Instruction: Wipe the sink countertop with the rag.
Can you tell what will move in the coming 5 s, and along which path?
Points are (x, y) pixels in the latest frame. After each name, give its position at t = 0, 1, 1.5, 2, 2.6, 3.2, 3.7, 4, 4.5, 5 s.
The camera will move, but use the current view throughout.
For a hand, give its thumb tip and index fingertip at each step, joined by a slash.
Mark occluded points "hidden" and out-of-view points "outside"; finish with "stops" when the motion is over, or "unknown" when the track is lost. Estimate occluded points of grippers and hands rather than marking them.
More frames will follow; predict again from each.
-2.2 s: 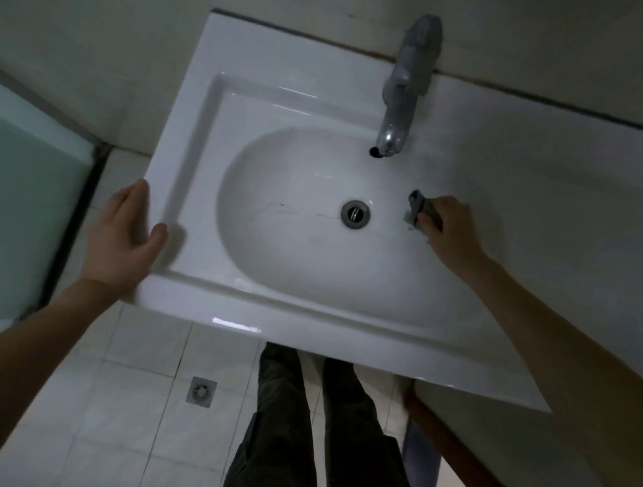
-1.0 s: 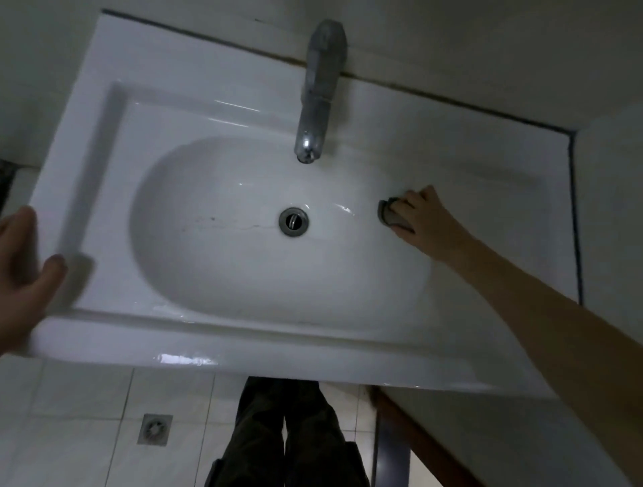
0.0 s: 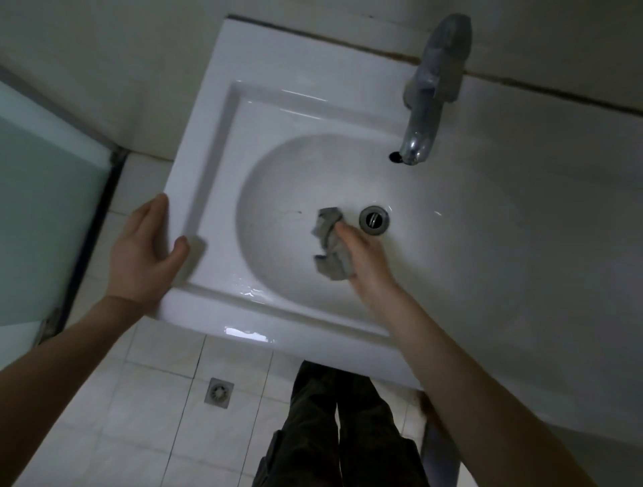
gray rag: (333, 244) (361, 194) (259, 258) (402, 242) (279, 236) (433, 285) (385, 278) (351, 203) (284, 244) (348, 297)
right hand: (330, 230)/(324, 236) (358, 207)/(370, 196) (258, 270)/(252, 254) (399, 238)/(392, 233) (274, 248)/(275, 233) (433, 291)/(444, 292) (382, 290)/(385, 286) (353, 197)/(351, 203) (278, 252)/(279, 243) (344, 302)/(358, 311)

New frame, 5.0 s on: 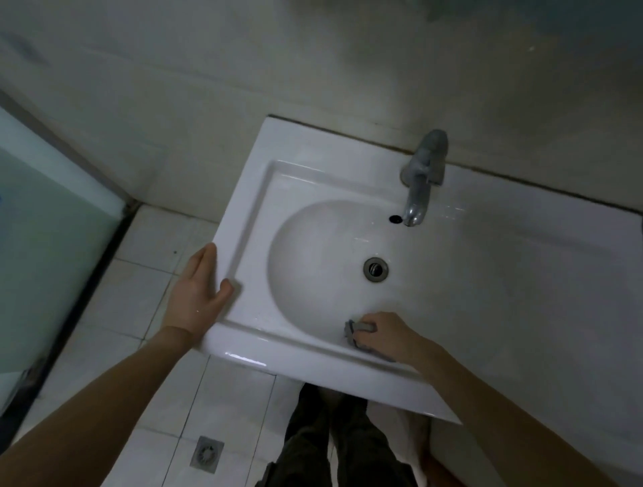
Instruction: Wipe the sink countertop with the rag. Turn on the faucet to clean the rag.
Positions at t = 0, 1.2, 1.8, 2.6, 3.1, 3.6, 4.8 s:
gray rag: (360, 332) (425, 294) (383, 253) (370, 262) (406, 272) (355, 263) (371, 270)
left hand: (229, 280)/(209, 245) (449, 153)/(449, 167) (363, 208)/(364, 224) (375, 234)/(374, 248) (389, 252)/(387, 257) (335, 233)/(338, 247) (364, 248)/(376, 259)
right hand: (357, 337)/(369, 345) (432, 277)/(417, 278) (391, 242)/(385, 242) (380, 240)/(378, 249) (441, 253)/(439, 266) (390, 247)/(385, 253) (386, 243)/(382, 257)

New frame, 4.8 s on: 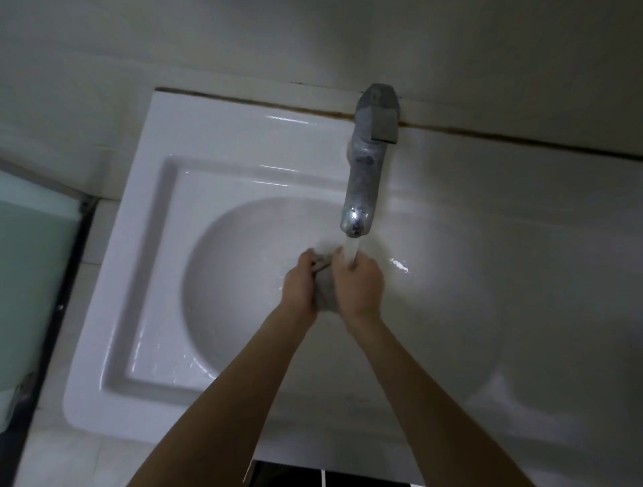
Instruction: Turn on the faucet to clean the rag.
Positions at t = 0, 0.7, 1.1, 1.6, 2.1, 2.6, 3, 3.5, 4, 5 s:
gray rag: (325, 283) (346, 291) (347, 290) (331, 286) (345, 283) (320, 283) (313, 300) (348, 317) (371, 318) (363, 309)
chrome faucet lever handle: (380, 114) (380, 114) (380, 114) (380, 114) (380, 114) (377, 119) (374, 130) stops
left hand: (316, 254)/(332, 266) (337, 258)/(350, 266) (334, 262)/(345, 271) (325, 262)/(335, 268) (326, 254)/(342, 263) (308, 243)/(328, 261) (303, 249)/(331, 272) (336, 242)/(338, 271) (372, 265)/(372, 295) (397, 289)/(388, 316)
right hand: (338, 249)/(337, 266) (371, 240)/(362, 255) (373, 246)/(364, 261) (353, 256)/(351, 276) (381, 244)/(372, 266) (357, 164)/(361, 109) (357, 245)/(378, 173) (329, 363)/(345, 300) (372, 266)/(345, 289) (379, 298)/(358, 320)

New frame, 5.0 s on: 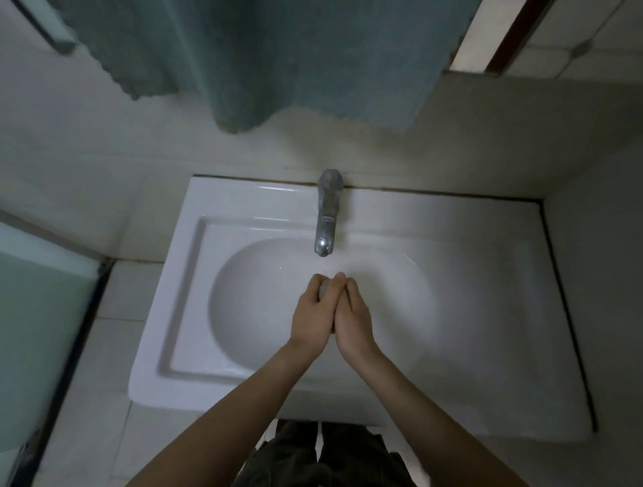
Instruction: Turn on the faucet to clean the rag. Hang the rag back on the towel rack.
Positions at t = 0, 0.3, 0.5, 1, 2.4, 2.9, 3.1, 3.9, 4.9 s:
gray rag: (325, 289) hidden hidden hidden (349, 293) (353, 335) (336, 300) (251, 397) outside
left hand: (340, 273)/(341, 294) (333, 281)/(338, 310) (327, 291)/(327, 314) (329, 297)/(332, 324) (297, 257)/(305, 263) (338, 235)/(343, 238) (312, 223)/(315, 228) (118, 421)/(139, 411) outside
right hand: (334, 282)/(324, 298) (342, 276)/(333, 306) (340, 283)/(336, 313) (344, 293)/(340, 323) (379, 295)/(391, 296) (374, 293)/(380, 300) (377, 290)/(387, 305) (245, 349)/(263, 370) outside

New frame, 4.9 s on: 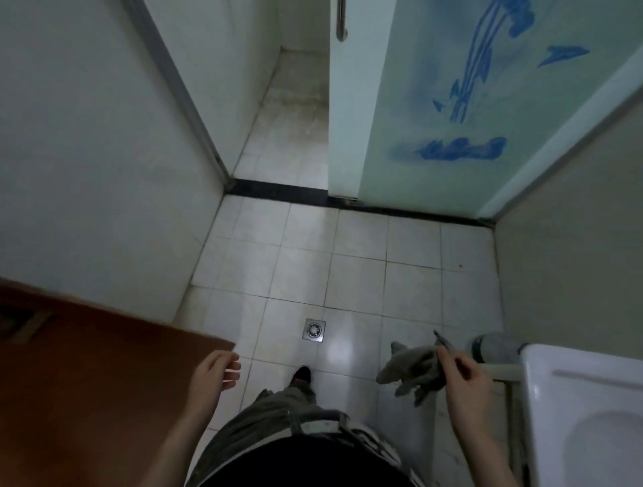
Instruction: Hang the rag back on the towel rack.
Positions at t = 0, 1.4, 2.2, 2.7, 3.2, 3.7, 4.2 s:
gray rag: (414, 370) (610, 168) outside hidden hidden hidden hidden
left hand: (228, 361)/(239, 366) (537, 116)/(540, 117) outside unknown
right hand: (441, 351)/(440, 369) outside/(633, 187) outside unknown

